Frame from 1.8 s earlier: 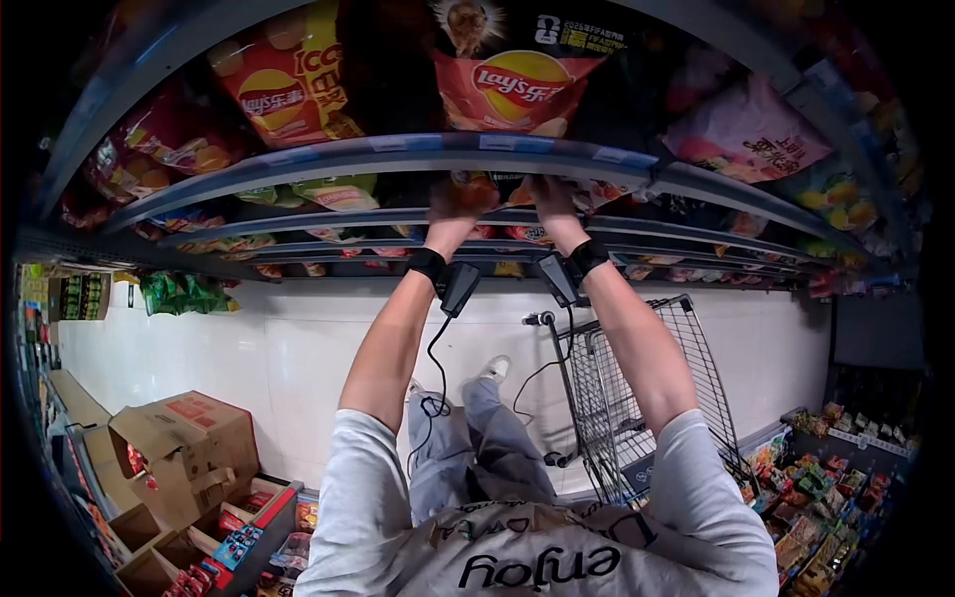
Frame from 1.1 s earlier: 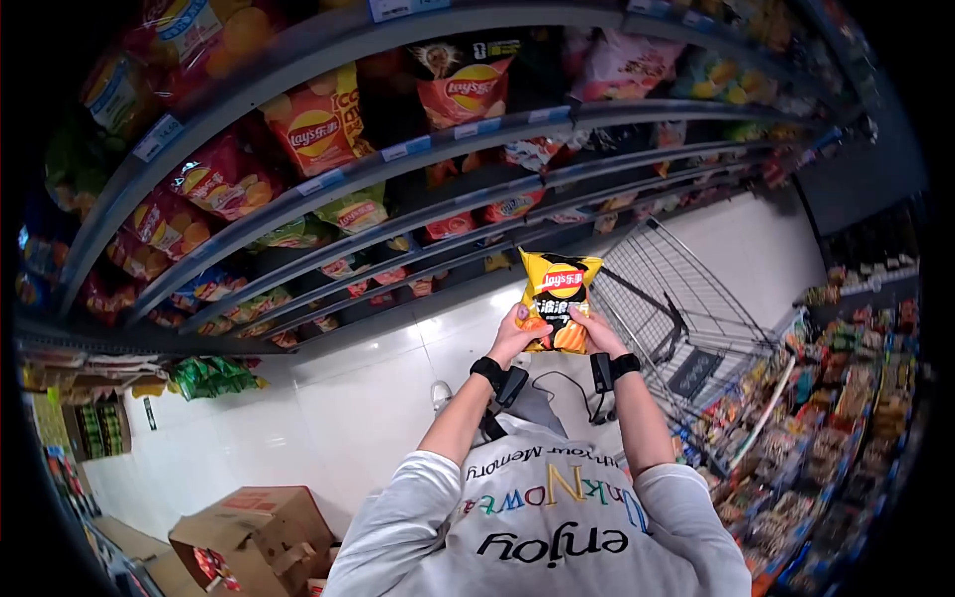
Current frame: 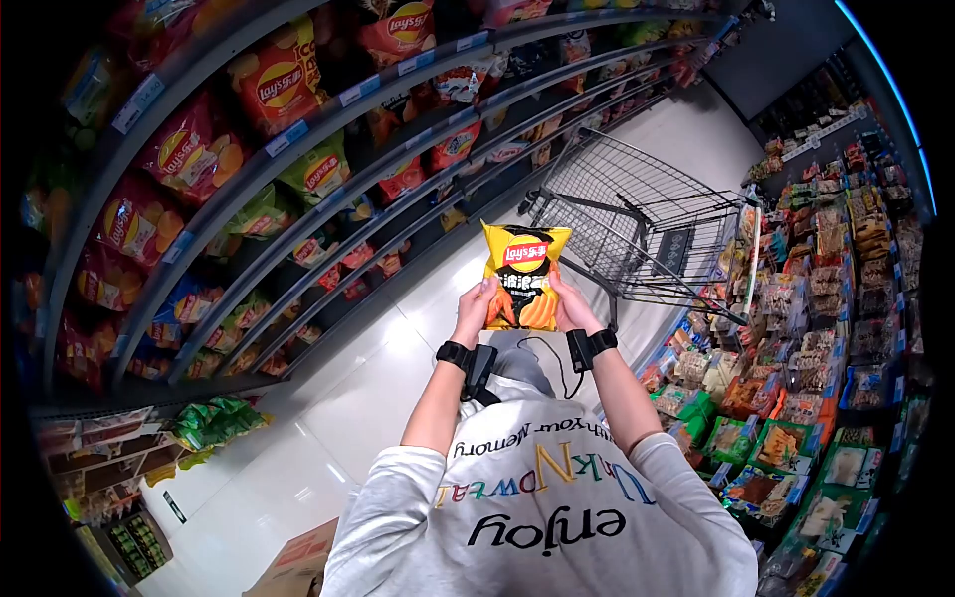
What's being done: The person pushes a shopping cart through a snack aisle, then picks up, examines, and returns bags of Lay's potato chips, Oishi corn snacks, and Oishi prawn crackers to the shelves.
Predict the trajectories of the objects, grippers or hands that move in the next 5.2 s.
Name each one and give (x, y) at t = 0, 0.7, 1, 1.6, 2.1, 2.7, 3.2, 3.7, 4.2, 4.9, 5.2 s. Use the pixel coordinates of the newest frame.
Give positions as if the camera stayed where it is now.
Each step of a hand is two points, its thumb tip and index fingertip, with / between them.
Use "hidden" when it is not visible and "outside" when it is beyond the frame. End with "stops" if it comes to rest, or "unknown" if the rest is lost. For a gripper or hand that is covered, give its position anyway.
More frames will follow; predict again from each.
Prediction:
yellow and black Lay's chip bag: (522, 278) (522, 277) (521, 276) (519, 276) (464, 226) (412, 116) stops
left hand: (494, 276)/(500, 281) (485, 275)/(498, 282) (483, 275)/(497, 282) (484, 276)/(496, 281) (460, 251)/(441, 244) (398, 139)/(391, 140) (401, 129)/(388, 130) (380, 222)/(380, 219) (241, 221)/(245, 214) (268, 114)/(245, 110) (272, 75)/(266, 84)
right hand: (553, 270)/(536, 272) (552, 269)/(535, 272) (550, 269)/(533, 272) (547, 267)/(532, 270) (476, 238)/(477, 221) (434, 115)/(429, 108) (425, 109)/(428, 96) (433, 180)/(429, 174) (295, 177)/(289, 160) (285, 70)/(295, 45) (300, 66)/(315, 46)

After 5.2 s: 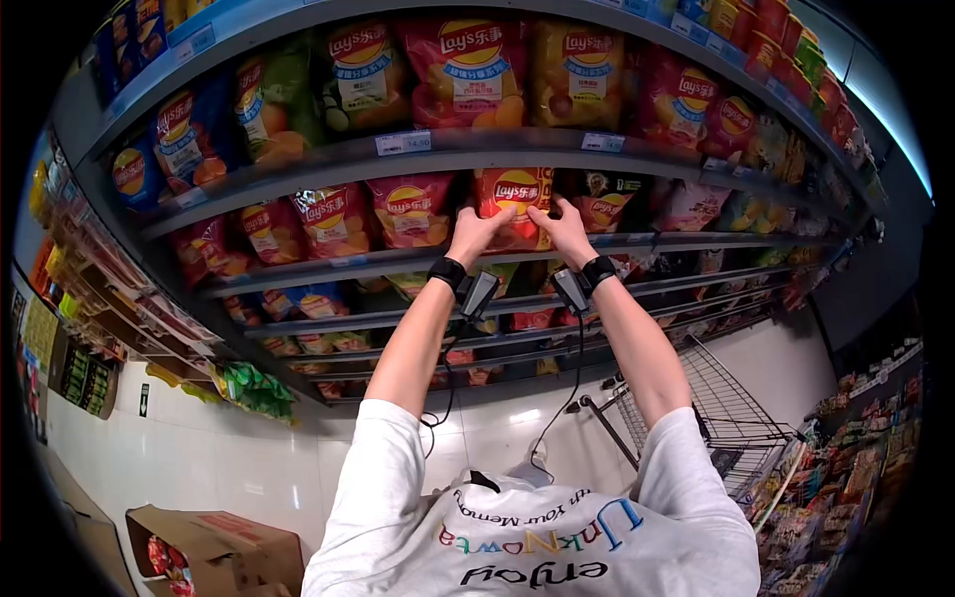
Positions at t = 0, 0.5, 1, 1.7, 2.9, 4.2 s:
red Lay's chip bag with yellow stripe: (515, 206) (526, 366) (543, 394) (543, 397) (538, 386) (496, 206)
left hand: (513, 205)/(498, 203) (519, 373)/(515, 360) (533, 395)/(533, 387) (516, 386)/(532, 386) (522, 383)/(528, 382) (485, 217)/(463, 198)
right hand: (530, 207)/(541, 193) (543, 368)/(540, 364) (558, 413)/(555, 398) (574, 404)/(558, 401) (571, 384)/(558, 382) (504, 215)/(517, 200)

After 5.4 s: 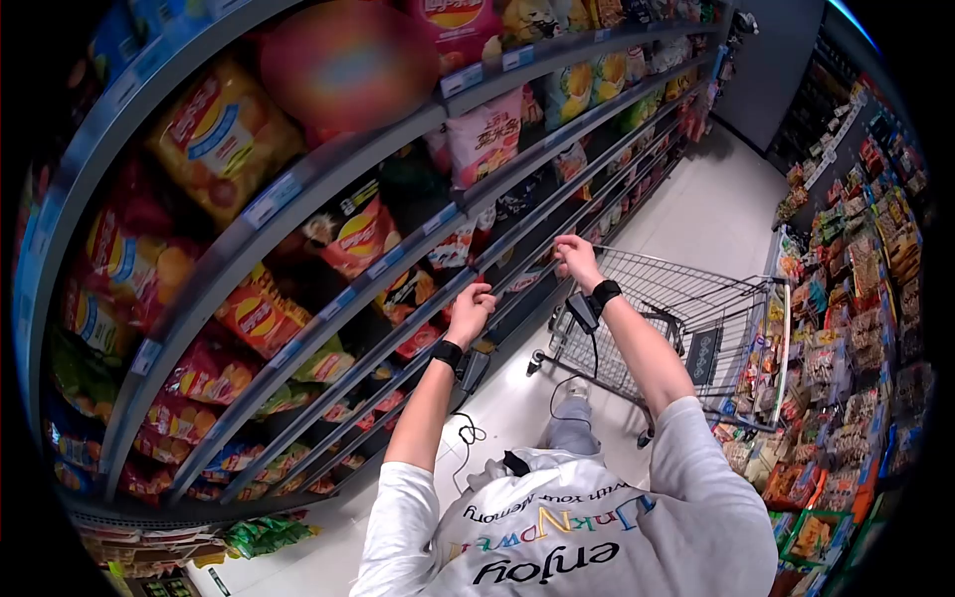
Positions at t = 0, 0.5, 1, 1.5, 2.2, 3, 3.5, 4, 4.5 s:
light blue Oishi corn snack bag: (567, 93) (567, 93) (564, 93) (597, 101) (601, 252) (610, 236) (625, 201) (628, 179) (604, 81)
left hand: (490, 298)/(489, 286) (576, 123)/(559, 108) (565, 113)/(541, 112) (603, 105)/(571, 111) (593, 257)/(587, 256) (597, 238)/(592, 240) (615, 204)/(609, 208) (626, 180)/(613, 184) (602, 100)/(586, 85)
right hand: (561, 240)/(554, 237) (596, 103)/(602, 93) (580, 97)/(577, 84) (611, 94)/(605, 96) (619, 244)/(609, 245) (625, 224)/(612, 230) (635, 191)/(622, 195) (635, 171)/(619, 172) (618, 91)/(612, 76)

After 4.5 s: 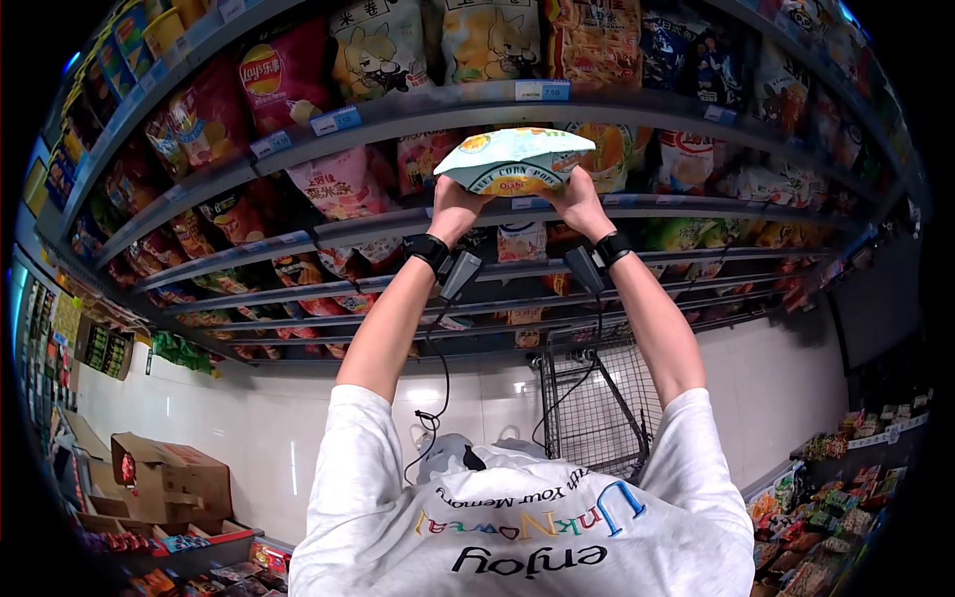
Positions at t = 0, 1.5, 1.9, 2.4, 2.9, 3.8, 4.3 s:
red and yellow Oishi prawn cracker bag: (594, 42) (594, 42) (594, 42) (596, 26) (608, 54) (472, 445) (476, 451)
left hand: (497, 190)/(486, 162) (532, 164)/(519, 161) (572, 60)/(550, 56) (568, 66)/(552, 66) (609, 52)/(579, 47) (444, 450)/(456, 442) (445, 459)/(452, 450)
right hand: (539, 186)/(545, 160) (591, 145)/(587, 147) (643, 64)/(651, 52) (636, 60)/(637, 53) (662, 60)/(663, 52) (495, 446)/(495, 433) (506, 447)/(499, 439)

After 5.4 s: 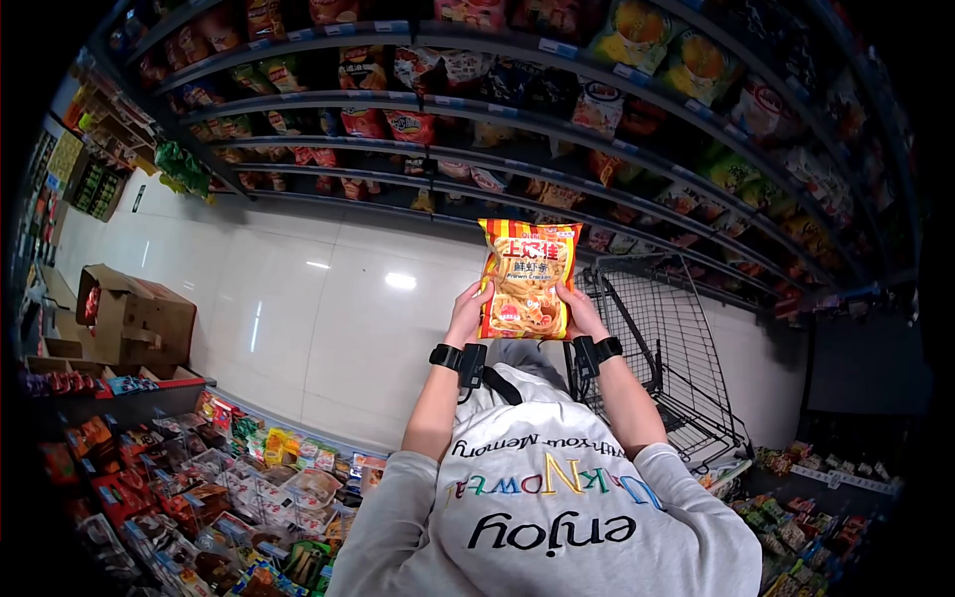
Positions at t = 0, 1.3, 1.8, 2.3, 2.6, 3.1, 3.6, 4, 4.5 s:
red and yellow Oishi prawn cracker bag: (528, 279) (618, 142) outside outside outside stops
metal wire shopping cart: (660, 361) (660, 361) (660, 361) (660, 361) (660, 361) (660, 361) (660, 361) (677, 393) (683, 404)
left hand: (489, 279)/(496, 275) (605, 150)/(595, 141) outside outside outside (681, 107)/(686, 87) (587, 305)/(595, 297) (565, 331)/(571, 325) (568, 415)/(573, 410)
right hand: (558, 280)/(548, 280) (639, 150)/(649, 136) (774, 3)/outside outside (756, 2)/(770, 2) (702, 151)/(718, 144) (598, 431)/(603, 429) (648, 511)/(666, 521) (665, 508)/(675, 506)

